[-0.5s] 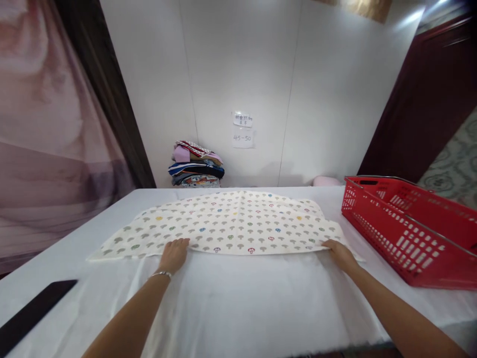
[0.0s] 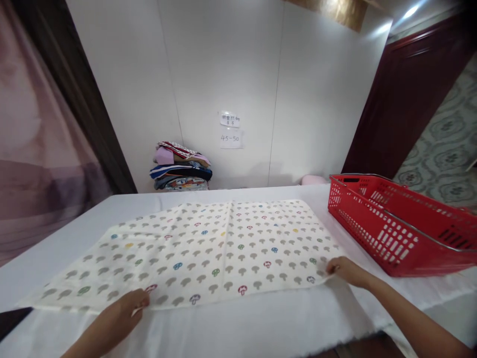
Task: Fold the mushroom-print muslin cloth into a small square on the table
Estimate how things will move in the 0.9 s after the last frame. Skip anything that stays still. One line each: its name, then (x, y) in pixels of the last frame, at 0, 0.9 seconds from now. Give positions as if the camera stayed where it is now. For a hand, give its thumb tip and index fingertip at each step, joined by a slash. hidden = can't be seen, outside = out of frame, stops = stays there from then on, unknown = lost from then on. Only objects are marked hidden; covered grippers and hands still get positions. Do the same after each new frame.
left hand: (142, 306)/(146, 305) (218, 265)/(221, 247)
right hand: (335, 271)/(327, 273) (259, 205)/(256, 205)

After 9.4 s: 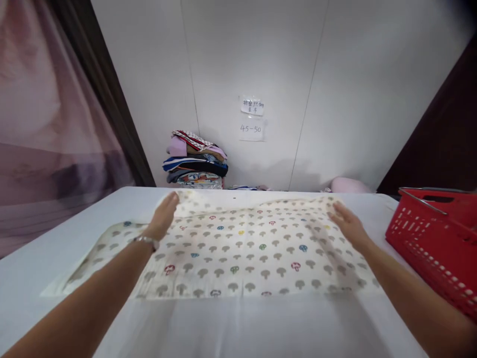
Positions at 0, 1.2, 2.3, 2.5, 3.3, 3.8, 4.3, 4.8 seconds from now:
mushroom-print muslin cloth: hidden (232, 344) (235, 293) (235, 289) (234, 286) (237, 283) (237, 271) (238, 266)

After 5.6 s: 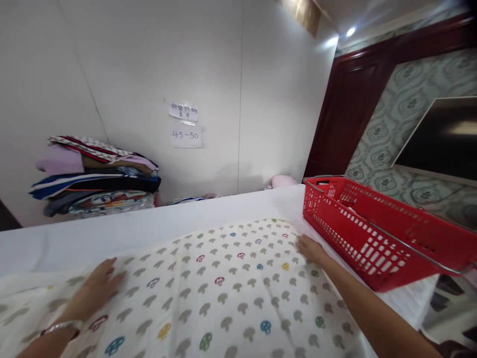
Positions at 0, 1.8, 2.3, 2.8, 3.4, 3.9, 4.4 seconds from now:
mushroom-print muslin cloth: (183, 293) outside outside outside outside outside (192, 338)
right hand: (298, 244)/(298, 237) (304, 285)/(300, 269) unknown

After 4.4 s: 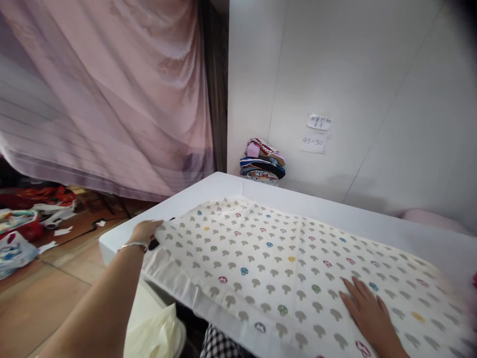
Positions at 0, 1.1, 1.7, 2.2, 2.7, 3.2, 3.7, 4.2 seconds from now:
mushroom-print muslin cloth: (294, 266) (348, 292) (357, 301) (348, 284) (339, 289) (328, 287) (326, 283) (326, 282)
right hand: (345, 299)/(343, 282) (355, 291)/(348, 269) (359, 262)/(354, 255) (289, 279)/(276, 257) (304, 241)/(304, 240) (272, 230)/(271, 221) (266, 229)/(264, 219) (264, 229)/(263, 217)

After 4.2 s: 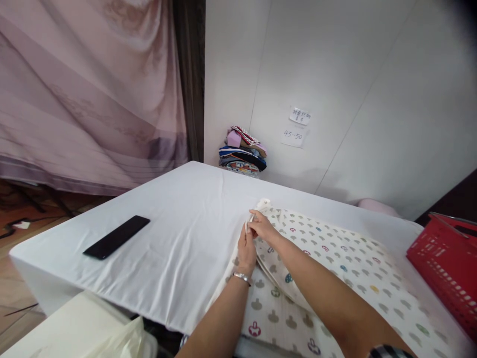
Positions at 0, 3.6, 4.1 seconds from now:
mushroom-print muslin cloth: (309, 273) (336, 280) (336, 283)
left hand: (250, 229)/(250, 221) (309, 287)/(311, 278) (311, 283)/(308, 277)
right hand: (249, 225)/(247, 212) (407, 254)/(389, 248) (421, 290)/(394, 280)

